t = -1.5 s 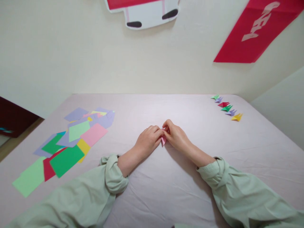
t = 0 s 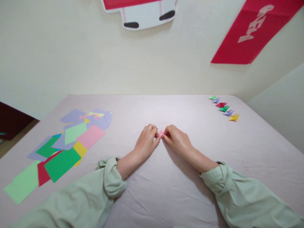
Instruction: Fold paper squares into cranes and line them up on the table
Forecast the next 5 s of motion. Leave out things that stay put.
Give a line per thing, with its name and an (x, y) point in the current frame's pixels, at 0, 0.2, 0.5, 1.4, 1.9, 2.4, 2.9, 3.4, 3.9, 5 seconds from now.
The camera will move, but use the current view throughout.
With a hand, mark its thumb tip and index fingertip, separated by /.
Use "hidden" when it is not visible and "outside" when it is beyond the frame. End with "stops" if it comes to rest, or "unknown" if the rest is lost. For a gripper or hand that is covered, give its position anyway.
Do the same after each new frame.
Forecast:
left hand: (160, 136)/(159, 138) (160, 136)/(161, 134) (160, 137)/(164, 130) (160, 137)/(160, 131) (159, 137)/(160, 133) (160, 138)/(163, 136) (158, 144)/(161, 138) (156, 148)/(159, 142) (157, 143)/(158, 138) (154, 135)/(158, 135)
right hand: (164, 135)/(166, 137) (164, 135)/(166, 136) (165, 135)/(165, 136) (165, 135)/(165, 135) (166, 135)/(164, 135) (165, 135)/(164, 135) (167, 145)/(162, 139) (171, 145)/(166, 140) (163, 135)/(163, 134) (159, 135)/(157, 133)

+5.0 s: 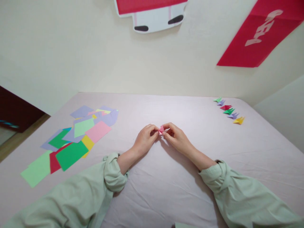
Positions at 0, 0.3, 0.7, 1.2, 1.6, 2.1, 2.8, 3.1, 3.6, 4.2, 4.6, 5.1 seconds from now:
pink folded paper crane: (161, 130) (161, 130) (160, 130) (160, 132) (159, 135) (158, 139) (158, 140) (159, 140) (158, 139) stops
left hand: (158, 133)/(161, 133) (158, 132)/(161, 133) (161, 132)/(161, 133) (158, 130)/(159, 132) (157, 132)/(158, 131) (155, 136)/(158, 137) (157, 142)/(157, 140) (158, 139)/(156, 140) (156, 136)/(155, 139) (156, 137)/(155, 139) (155, 138)/(156, 139) (155, 145)/(159, 140)
right hand: (163, 133)/(161, 131) (163, 133)/(162, 131) (163, 133)/(163, 135) (167, 136)/(161, 133) (164, 136)/(160, 135) (164, 137)/(160, 139) (163, 139)/(158, 139) (162, 138)/(159, 138) (159, 135)/(159, 138) stops

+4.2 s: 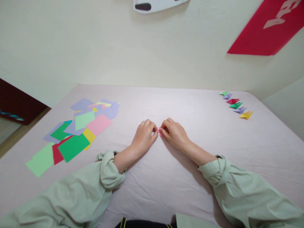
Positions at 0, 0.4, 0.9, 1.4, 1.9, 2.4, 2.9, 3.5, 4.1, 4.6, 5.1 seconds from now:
pink folded paper crane: (159, 132) (159, 131) (160, 131) (161, 132) (160, 132) (160, 131) (161, 128) (164, 128) (165, 127) (166, 125) (162, 130)
left hand: (157, 131)/(157, 132) (157, 131)/(157, 133) (157, 139)/(161, 134) (156, 140)/(160, 133) (156, 141)/(160, 133) (160, 132)/(161, 124) (158, 127)/(161, 124) (162, 131)/(165, 129) (160, 131)/(163, 131) (162, 129)/(162, 121) (158, 128)/(161, 130)
right hand: (161, 129)/(162, 131) (161, 128)/(163, 131) (161, 129)/(163, 130) (167, 131)/(161, 132) (167, 138)/(163, 133) (167, 133)/(160, 130) (169, 132)/(162, 124) (165, 130)/(164, 127) (166, 130)/(167, 127) (167, 126)/(167, 127) (165, 130)/(164, 132)

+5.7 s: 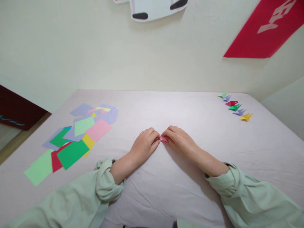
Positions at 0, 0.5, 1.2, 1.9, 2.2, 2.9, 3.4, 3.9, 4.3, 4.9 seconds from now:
left hand: (159, 141)/(159, 141) (162, 141)/(160, 142) (160, 137)/(159, 141) (160, 139)/(159, 140) (159, 139)/(159, 141) (158, 144)/(161, 141) (158, 147)/(162, 140) (157, 148)/(162, 142) (156, 149)/(162, 142) (158, 140)/(159, 138)

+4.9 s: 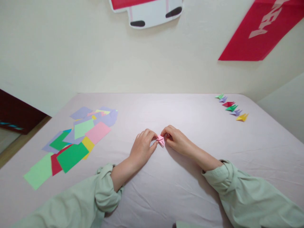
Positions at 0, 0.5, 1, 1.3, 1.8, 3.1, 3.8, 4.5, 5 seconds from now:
pink folded paper crane: (161, 141) (161, 130) (162, 125) (162, 126) (161, 129) (160, 130) (160, 133) stops
left hand: (157, 142)/(158, 140) (162, 130)/(163, 131) (161, 127)/(160, 123) (160, 128)/(161, 126) (160, 129)/(160, 130) (158, 127)/(158, 124) (158, 130)/(159, 131) (159, 131)/(160, 132) (158, 130)/(159, 133)
right hand: (168, 139)/(162, 139) (165, 131)/(163, 132) (166, 127)/(164, 127) (164, 128)/(162, 126) (164, 130)/(163, 130) (163, 128)/(161, 129) (162, 130)/(162, 132) stops

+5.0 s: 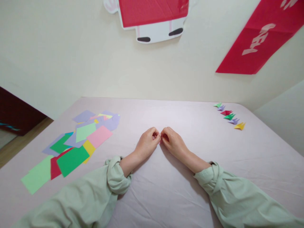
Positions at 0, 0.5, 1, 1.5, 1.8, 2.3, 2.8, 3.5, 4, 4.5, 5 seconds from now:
right hand: (163, 137)/(162, 139) (162, 137)/(161, 140) (162, 135)/(161, 138) (163, 136)/(161, 136) (163, 137)/(159, 132) (161, 137)/(162, 138) (161, 137)/(161, 139) stops

